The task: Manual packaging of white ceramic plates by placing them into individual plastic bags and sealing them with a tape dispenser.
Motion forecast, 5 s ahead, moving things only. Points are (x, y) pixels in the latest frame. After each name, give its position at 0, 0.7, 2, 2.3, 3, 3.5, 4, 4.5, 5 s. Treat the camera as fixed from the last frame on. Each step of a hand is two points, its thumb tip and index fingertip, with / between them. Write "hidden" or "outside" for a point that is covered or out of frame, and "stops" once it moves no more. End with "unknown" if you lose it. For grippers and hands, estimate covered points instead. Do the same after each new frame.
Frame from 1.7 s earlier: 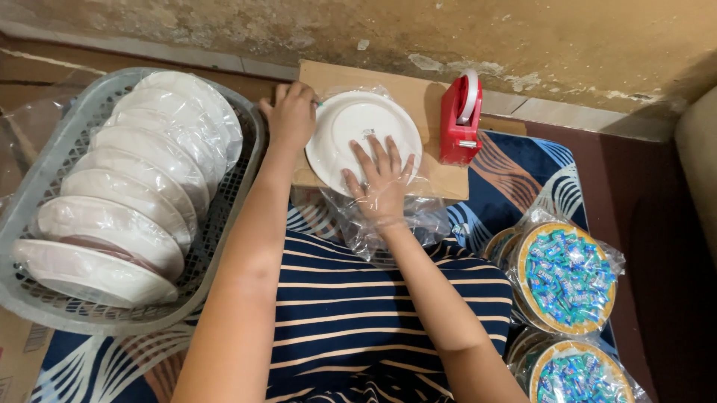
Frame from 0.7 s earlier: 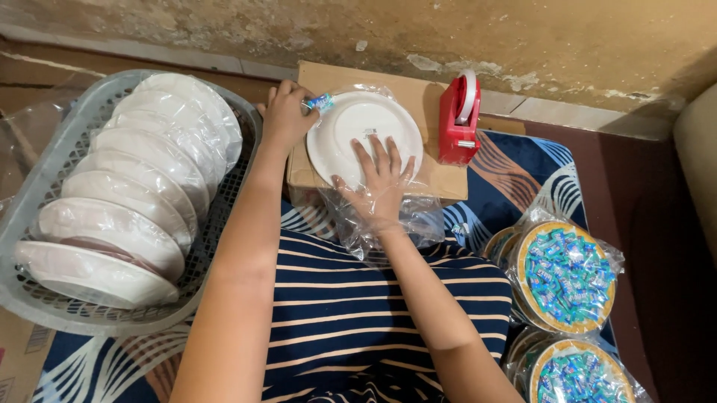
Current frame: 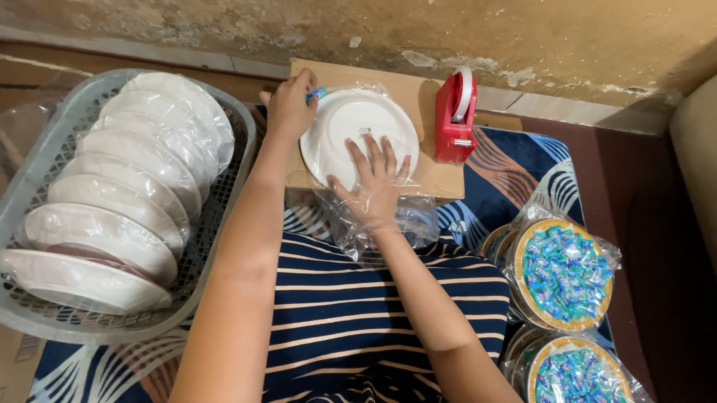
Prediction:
white plate: (360, 139) (359, 141) (360, 139) (360, 137) (362, 134) (359, 123) (363, 133) stops
clear plastic bag: (369, 182) (368, 184) (369, 180) (369, 179) (370, 175) (358, 159) (356, 162) (369, 177) (370, 174)
left hand: (312, 100)/(312, 93) (298, 107)/(317, 102) (310, 92)/(313, 78) (315, 97)/(318, 101) (304, 77)/(301, 65) (313, 107)/(309, 90) (296, 157)/(306, 131) (364, 228)/(344, 188) (321, 226)/(329, 202)
right hand: (327, 178)/(348, 142) (327, 179)/(349, 143) (331, 172)/(346, 143) (331, 172)/(346, 143) (331, 168)/(348, 137) (320, 146)/(342, 120) (343, 240)/(345, 204) (407, 234)/(411, 227) (424, 235)/(427, 229)

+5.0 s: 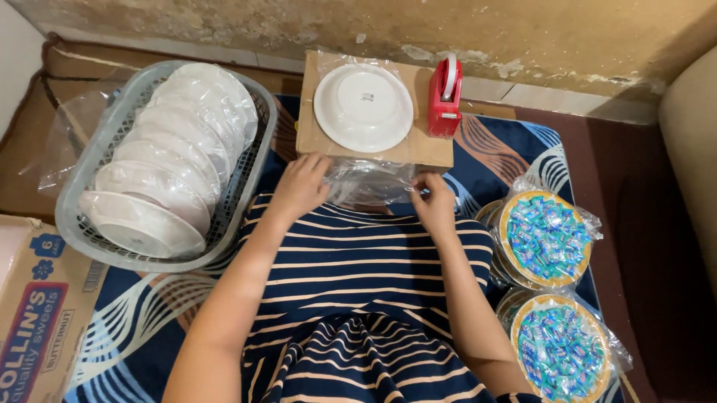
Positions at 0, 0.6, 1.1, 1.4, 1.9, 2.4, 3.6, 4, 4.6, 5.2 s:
left hand: (325, 186)/(331, 163) (301, 156)/(304, 153) (321, 177)/(324, 169) (323, 169)/(322, 171) (309, 167)/(317, 172) (313, 183)/(304, 176) (311, 170)/(319, 174) (307, 172)/(305, 170) (341, 137)/(336, 119) (365, 129)/(360, 106)
right hand: (412, 191)/(414, 185) (427, 181)/(418, 186) (404, 188)/(405, 169) (386, 195)/(410, 175) (394, 187)/(397, 186) (397, 203)/(408, 181) (409, 168)/(401, 175) (405, 173)/(402, 168) (412, 144)/(418, 141) (397, 88)/(407, 85)

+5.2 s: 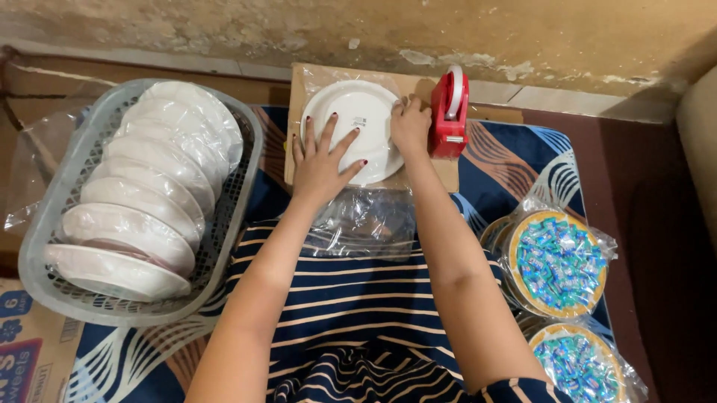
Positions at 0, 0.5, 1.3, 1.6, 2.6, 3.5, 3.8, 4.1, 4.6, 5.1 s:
clear plastic bag: (357, 168) (359, 165) (356, 165) (357, 167) (361, 164) (354, 152) stops
left hand: (364, 161)/(357, 133) (362, 159)/(356, 131) (362, 160)/(355, 132) (363, 160)/(355, 131) (372, 208)/(385, 186) (336, 182)/(360, 187) (332, 176)/(350, 183) (345, 174)/(338, 163) (346, 145)/(328, 153) (320, 159)/(325, 171)
right hand: (398, 104)/(408, 98) (405, 98)/(412, 83) (406, 97)/(397, 86) (400, 107)/(404, 78) (418, 193)/(401, 181) (389, 164)/(397, 169) (395, 155)/(402, 163) (391, 158)/(403, 161) (389, 159)/(405, 160) (401, 160)/(401, 151)

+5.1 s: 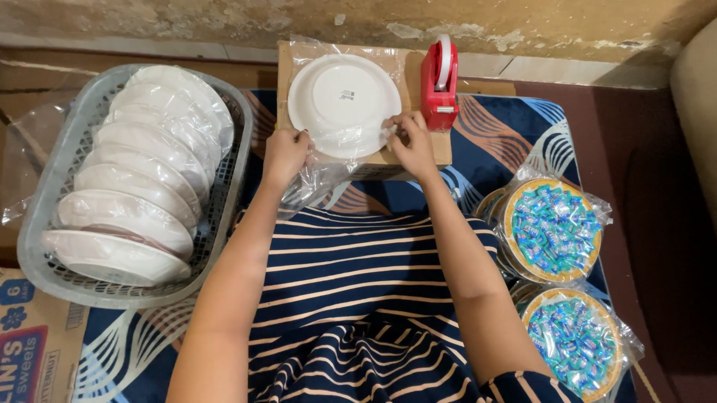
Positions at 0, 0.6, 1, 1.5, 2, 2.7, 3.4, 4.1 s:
left hand: (305, 136)/(311, 149) (329, 134)/(328, 120) (342, 163)/(338, 154) (330, 155)/(334, 150) (332, 157)/(329, 156) (339, 138)/(322, 140) (348, 132)/(331, 123) (341, 155)/(332, 150)
right hand: (387, 135)/(386, 126) (372, 155)/(372, 143) (372, 156)/(374, 142) (374, 148)/(376, 145) stops

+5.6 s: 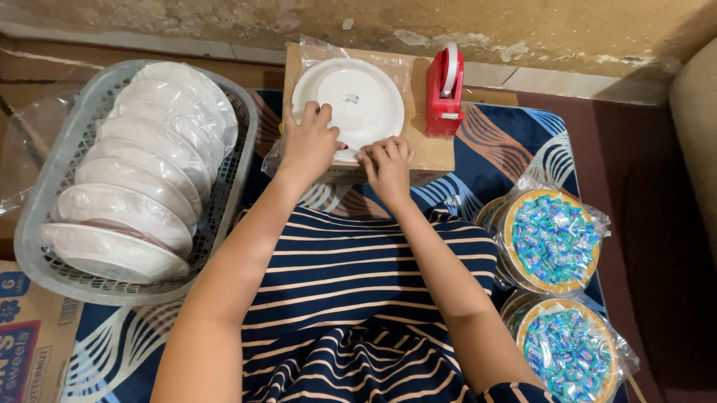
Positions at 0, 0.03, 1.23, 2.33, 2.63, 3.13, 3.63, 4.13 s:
clear plastic bag: (345, 115) (345, 115) (348, 109) (349, 107) (348, 105) (352, 106) stops
right hand: (359, 154)/(364, 153) (358, 155)/(364, 153) (368, 153)/(377, 151) (401, 127)/(396, 123) (405, 124)/(397, 127) (462, 121)/(452, 132) (466, 93)/(456, 109) (465, 97)/(460, 101)

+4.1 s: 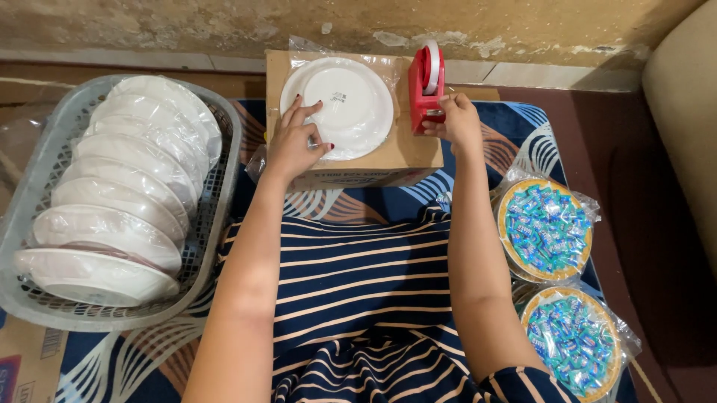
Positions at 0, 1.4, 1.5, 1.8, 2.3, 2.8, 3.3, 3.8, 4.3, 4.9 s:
right hand: (445, 97)/(440, 101) (439, 129)/(435, 132) (439, 128)/(435, 131) (440, 128)/(436, 132) (440, 133)/(438, 134) (408, 148)/(403, 149) (362, 155)/(365, 151) (356, 151)/(365, 148) (354, 152)/(364, 147) (351, 152)/(366, 139)

